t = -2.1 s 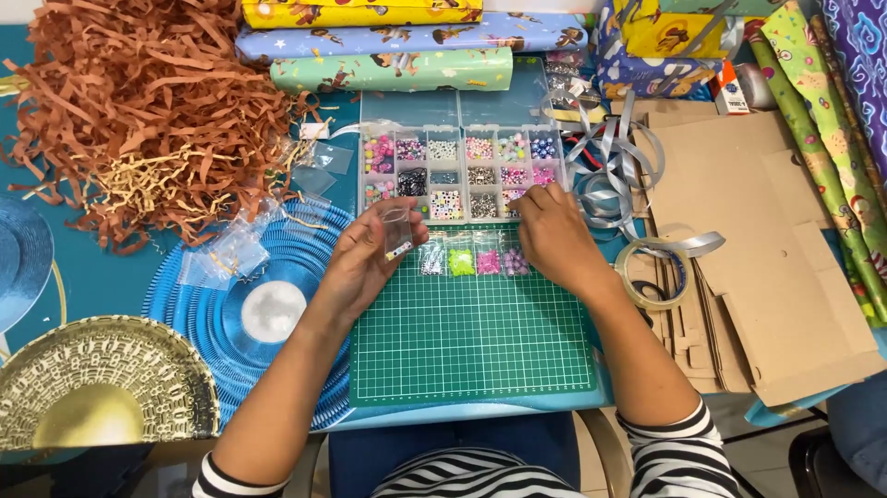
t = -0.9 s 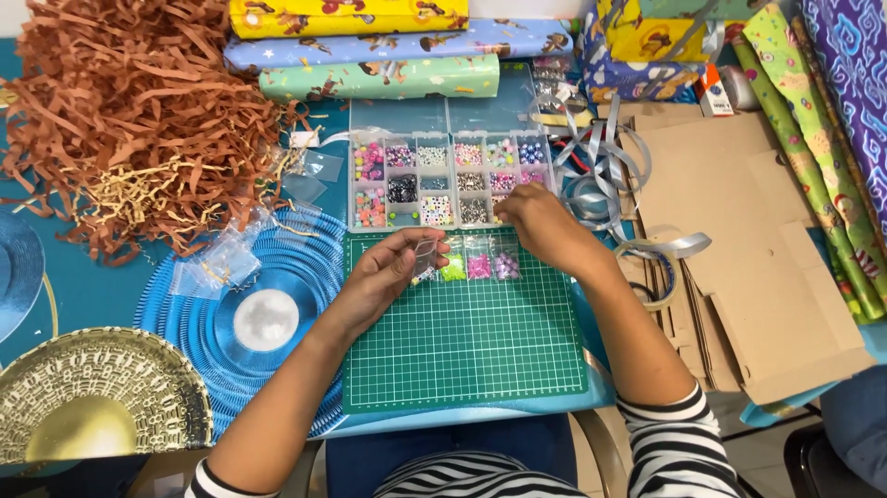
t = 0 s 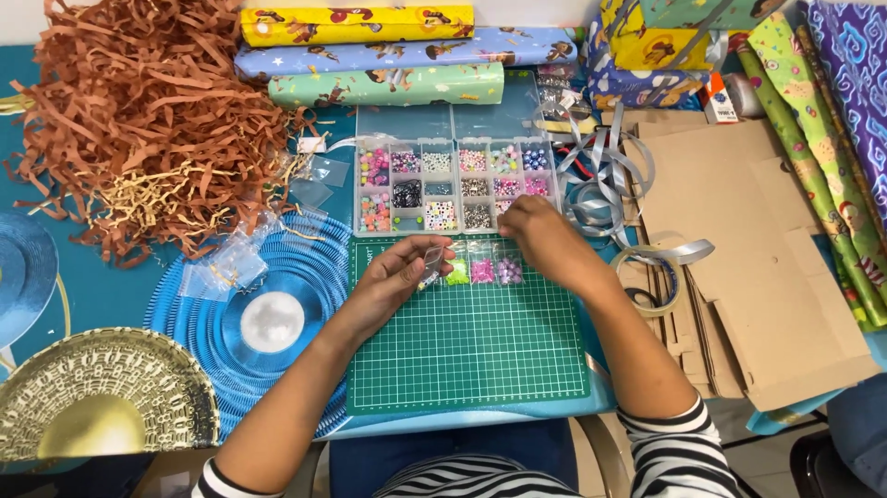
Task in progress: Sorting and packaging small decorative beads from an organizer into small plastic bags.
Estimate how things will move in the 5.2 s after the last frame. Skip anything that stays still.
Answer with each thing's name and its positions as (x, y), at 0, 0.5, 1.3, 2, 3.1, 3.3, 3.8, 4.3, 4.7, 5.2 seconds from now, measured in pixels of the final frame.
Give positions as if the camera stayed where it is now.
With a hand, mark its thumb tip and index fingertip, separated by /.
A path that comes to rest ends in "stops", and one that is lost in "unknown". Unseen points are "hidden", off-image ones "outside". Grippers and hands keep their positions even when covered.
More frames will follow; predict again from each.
small clear zip bag with white letter beads: (431, 267) (436, 272) (437, 272) (441, 278) (442, 280) (443, 279) (448, 274) (437, 275) stops
left hand: (424, 257)/(449, 236) (432, 263)/(455, 243) (434, 265)/(459, 243) (433, 263)/(464, 255) (436, 266)/(464, 255) (434, 264)/(465, 256) (456, 283)/(473, 249) (421, 251)/(466, 256) stops
right hand: (506, 233)/(503, 234) (502, 227)/(504, 229) (503, 231)/(503, 229) (497, 216)/(494, 212) (445, 271)/(444, 265) (449, 266)/(452, 264) (458, 255)/(462, 255) (522, 204)/(523, 203) (528, 230)/(519, 228) (518, 225)/(517, 230)

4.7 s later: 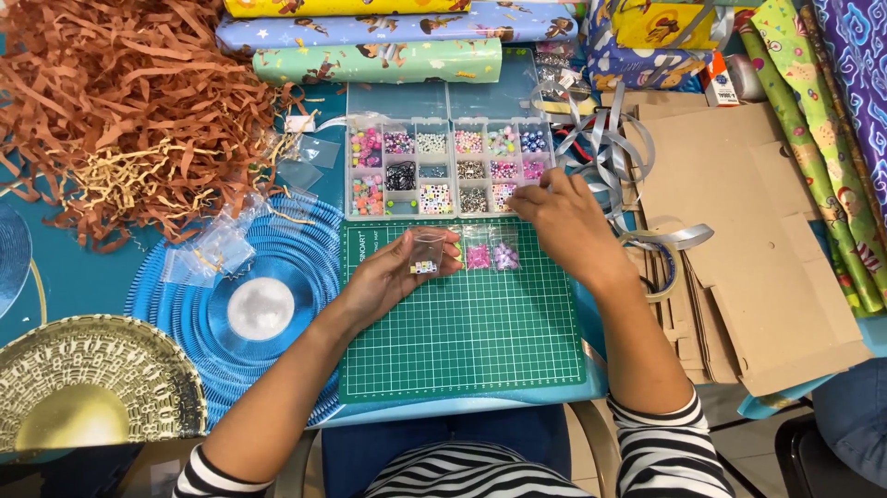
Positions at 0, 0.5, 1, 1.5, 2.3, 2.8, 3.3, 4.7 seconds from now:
small clear zip bag with white letter beads: (425, 255) (429, 256) (429, 257) (427, 257) (429, 257) (431, 257) (436, 262) (441, 266)
left hand: (407, 231)/(455, 237) (411, 235)/(459, 242) (412, 236)/(460, 242) (412, 236)/(459, 243) (412, 236)/(459, 242) (412, 238)/(459, 242) (422, 241)/(462, 246) (440, 278)/(457, 248)
right hand: (526, 215)/(516, 213) (515, 210)/(514, 215) (518, 220)/(514, 220) (517, 220)/(506, 206) (522, 208)/(517, 214) (524, 209)/(518, 213) (473, 236)/(466, 231) (449, 259)/(448, 236)

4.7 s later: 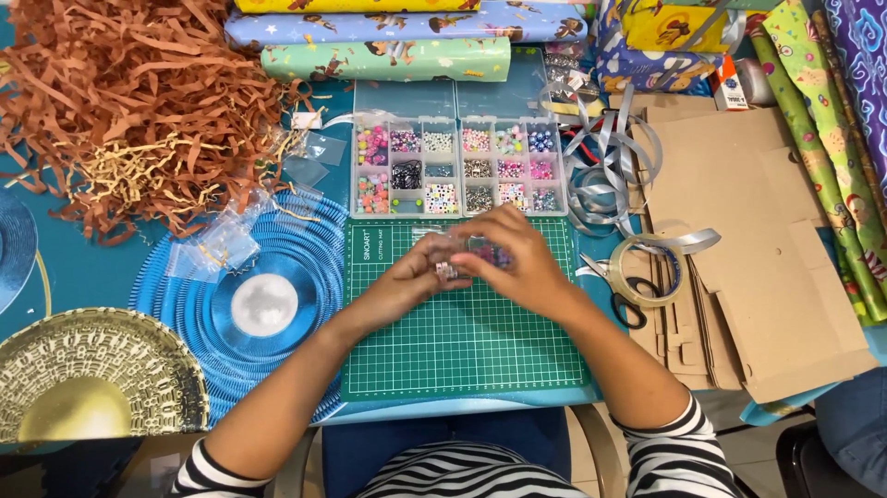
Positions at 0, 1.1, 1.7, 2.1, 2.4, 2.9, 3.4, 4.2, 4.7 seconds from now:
small clear zip bag with white letter beads: (446, 266) (450, 249) (449, 245) (443, 238) (440, 242) (437, 245) (440, 242) (434, 247) (429, 246)
left hand: (445, 278)/(462, 248) (449, 258)/(447, 240) (440, 251)/(442, 245) (437, 241)/(438, 240) (441, 247)/(441, 238) (444, 249)/(442, 236) (435, 241)/(440, 240) (431, 233)/(432, 229) (437, 239)/(432, 229)

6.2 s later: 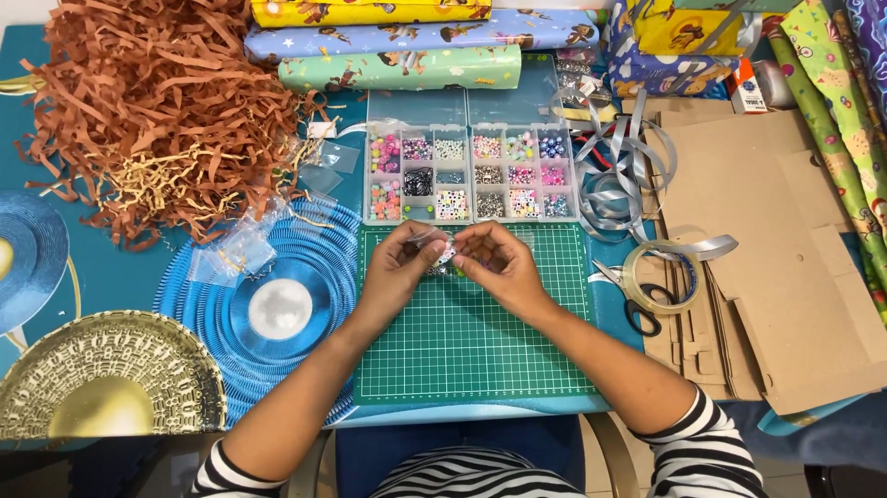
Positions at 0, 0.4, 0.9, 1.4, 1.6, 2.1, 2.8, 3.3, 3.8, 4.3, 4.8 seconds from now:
small clear zip bag with white letter beads: (439, 250) (444, 248) (443, 247) (441, 250) (445, 254) (449, 242) (457, 252) (455, 253) (451, 254) (454, 258) (454, 261)
left hand: (447, 242)/(446, 235) (451, 250)/(442, 233) (451, 252)/(444, 229) (446, 245)/(446, 236) (452, 253)/(445, 241) (446, 246)/(440, 236) (451, 251)/(448, 244) (446, 246)/(447, 242) (445, 245)/(445, 244) (451, 255)/(450, 250) (454, 257)/(452, 253)
right hand: (455, 260)/(457, 236) (456, 257)/(462, 233) (453, 259)/(467, 231) (456, 253)/(460, 239) (458, 252)/(458, 236) (466, 242)/(460, 230) (470, 238)/(468, 230) (468, 246)/(471, 243) (462, 249)/(461, 241) (460, 249)/(460, 247) (454, 255)/(454, 253)

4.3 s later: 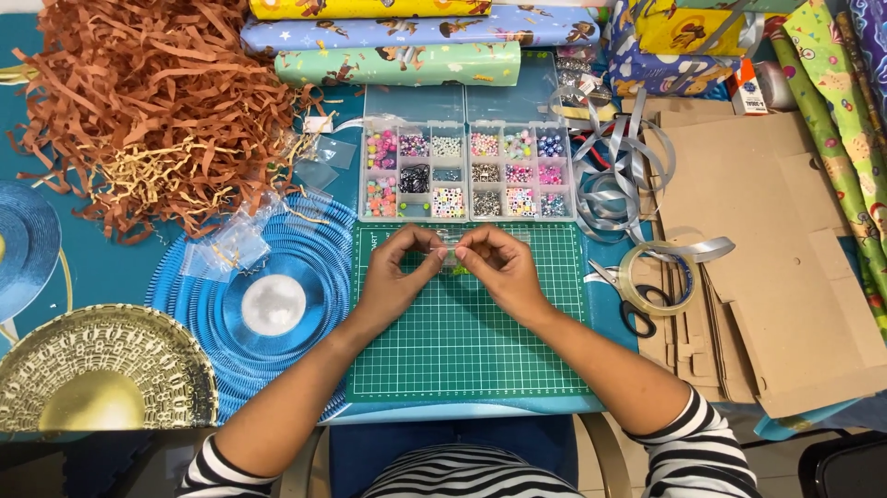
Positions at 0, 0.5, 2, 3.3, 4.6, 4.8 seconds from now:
small clear zip bag with white letter beads: (449, 256) (449, 260) (447, 273) (541, 260) stops
left hand: (446, 253)/(444, 248) (449, 255)/(446, 251) (447, 252)/(448, 254) (493, 330)/(510, 277) (492, 317)/(506, 267) (490, 317)/(504, 269)
right hand: (455, 248)/(455, 245) (449, 254)/(449, 251) (449, 253)/(449, 251) (543, 243)/(546, 231) (534, 269)/(531, 250) (538, 265)/(534, 247)

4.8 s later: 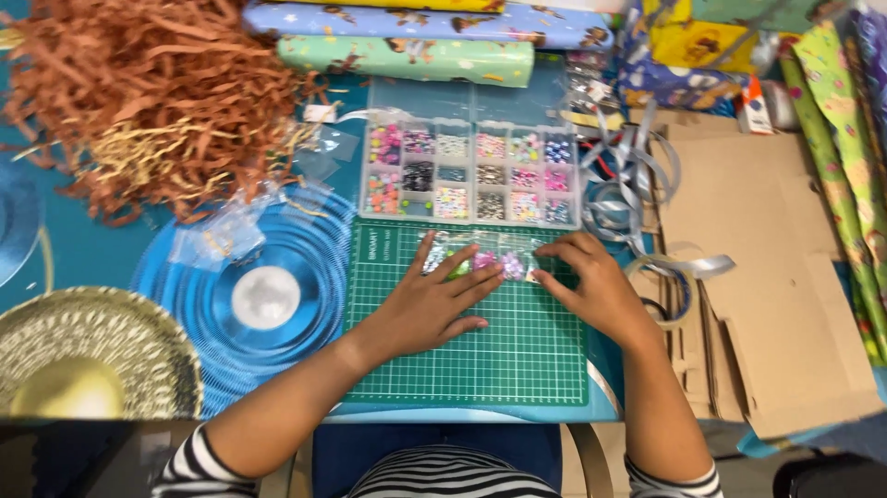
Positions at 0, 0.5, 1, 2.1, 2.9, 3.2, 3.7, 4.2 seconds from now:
small empty clear zip bag: (194, 249) (194, 249) hidden (461, 289) (458, 330) (449, 315) (461, 304) (461, 306)
left hand: (489, 324)/(506, 275) (414, 241)/(408, 211) (186, 262)/(136, 251) (456, 277)/(464, 286) (453, 314)/(465, 298) (455, 295)/(467, 276) (456, 294)/(467, 285) (458, 297)/(466, 286)
right hand: (539, 273)/(536, 254) (553, 259)/(546, 252) (530, 274)/(525, 272) (475, 277)/(467, 280) (471, 314)/(473, 322) (465, 303)/(474, 281) (470, 295)/(477, 291) (464, 300)/(472, 294)

